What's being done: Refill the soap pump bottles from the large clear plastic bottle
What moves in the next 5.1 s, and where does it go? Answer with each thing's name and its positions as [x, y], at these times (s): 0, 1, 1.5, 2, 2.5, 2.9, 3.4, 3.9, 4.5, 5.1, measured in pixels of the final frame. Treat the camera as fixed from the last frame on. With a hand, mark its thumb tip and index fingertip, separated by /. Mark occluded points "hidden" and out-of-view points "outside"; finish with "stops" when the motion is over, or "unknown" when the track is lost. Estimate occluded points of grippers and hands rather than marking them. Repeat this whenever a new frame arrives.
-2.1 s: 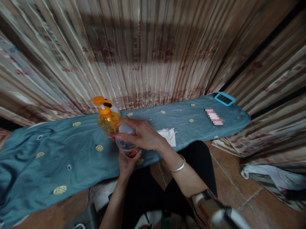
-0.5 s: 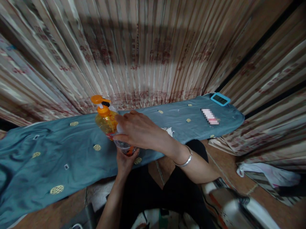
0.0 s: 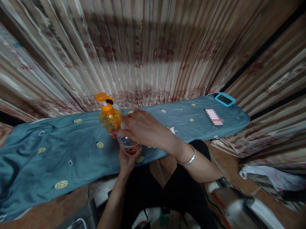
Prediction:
large clear plastic bottle: [129, 143] [130, 143] [130, 139] [130, 139] [130, 139] [130, 139] [130, 139] [132, 139] [131, 139] [129, 136]
translucent white bottle cap: [124, 125] [124, 128] [160, 123] [183, 130] stops
white paper tissue: [172, 130] [172, 130] [172, 130] [172, 130] [172, 130] [159, 134] [167, 112] [160, 131] [151, 130] [151, 130]
orange soap bottle: [111, 122] [111, 122] [111, 122] [111, 122] [111, 122] [111, 122] [111, 122] [111, 122] [109, 123] [145, 115]
orange pump head with tube: [104, 102] [104, 102] [104, 102] [104, 102] [104, 102] [104, 102] [104, 102] [104, 102] [102, 103] [148, 94]
left hand: [140, 147]/[128, 139] [141, 146]/[128, 139] [140, 147]/[129, 141] [140, 148]/[130, 145] [140, 148]/[131, 144] [140, 148]/[131, 144] [140, 148]/[132, 145] [141, 148]/[131, 142] [141, 148]/[130, 140] [139, 145]/[127, 138]
right hand: [116, 131]/[122, 125] [127, 129]/[121, 130] [164, 120]/[159, 119] [179, 125]/[180, 126] [176, 129]/[179, 125] [157, 146]/[157, 141] [163, 126]/[163, 121] [155, 146]/[153, 139] [109, 126]/[112, 117] [143, 115]/[149, 109]

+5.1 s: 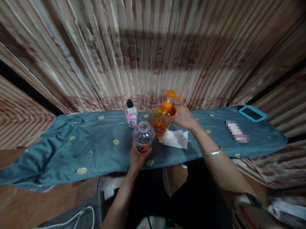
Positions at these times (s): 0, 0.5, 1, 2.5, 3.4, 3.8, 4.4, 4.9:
orange soap bottle: [163, 120] [170, 143] [172, 146] [171, 149] stops
orange pump head with tube: [169, 100] [181, 123] [183, 131] [186, 136] [185, 134] stops
left hand: [151, 147]/[141, 139] [148, 147]/[132, 134] [165, 167]/[151, 146] [175, 158]/[165, 143] stops
right hand: [159, 119]/[165, 114] [170, 142]/[173, 134] [173, 151]/[169, 140] [169, 147]/[173, 130] [169, 148]/[175, 131] [171, 148]/[173, 132] [169, 147]/[176, 134] [171, 144]/[177, 134]

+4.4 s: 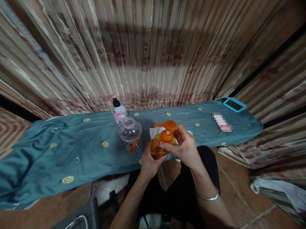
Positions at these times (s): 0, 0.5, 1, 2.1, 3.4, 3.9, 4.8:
orange pump head with tube: [168, 130] [169, 130] [169, 129] [169, 129] [224, 93] [224, 93] [258, 129]
right hand: [158, 144]/[165, 131] [160, 141]/[167, 131] [160, 140]/[167, 132] [160, 141]/[166, 128] [203, 116]/[220, 92] [204, 113]/[220, 92] [228, 139]/[237, 121]

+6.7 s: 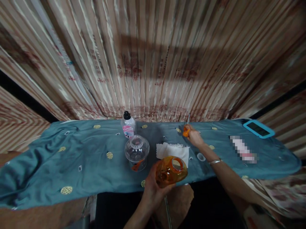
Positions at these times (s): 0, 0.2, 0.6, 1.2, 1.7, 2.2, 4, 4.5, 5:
large clear plastic bottle: [137, 153] [137, 153] [137, 153] [137, 153] [137, 153] [138, 153] [173, 187] [159, 174] [153, 169]
orange soap bottle: [171, 172] [171, 172] [172, 172] [171, 173] [194, 157] [184, 145] [189, 142] [189, 142] [182, 142]
left hand: [174, 183]/[164, 162] [176, 184]/[166, 163] [176, 185]/[166, 163] [174, 188]/[161, 160] [136, 187]/[129, 174] [145, 167]/[131, 151] unknown
right hand: [180, 131]/[182, 127] [181, 134]/[182, 129] [183, 134]/[185, 128] [164, 189]/[165, 169] [184, 164]/[190, 157] [179, 145]/[185, 145] [146, 193]/[155, 165] [187, 187]/[186, 155] [175, 145]/[182, 139]

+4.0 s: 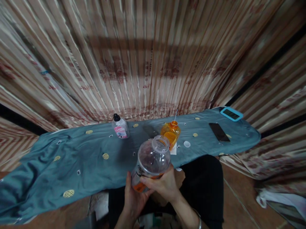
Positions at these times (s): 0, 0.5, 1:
large clear plastic bottle: [151, 163] [147, 162] [144, 161]
right hand: [138, 178]/[145, 156] [169, 167]/[170, 144] [163, 138]/[170, 132]

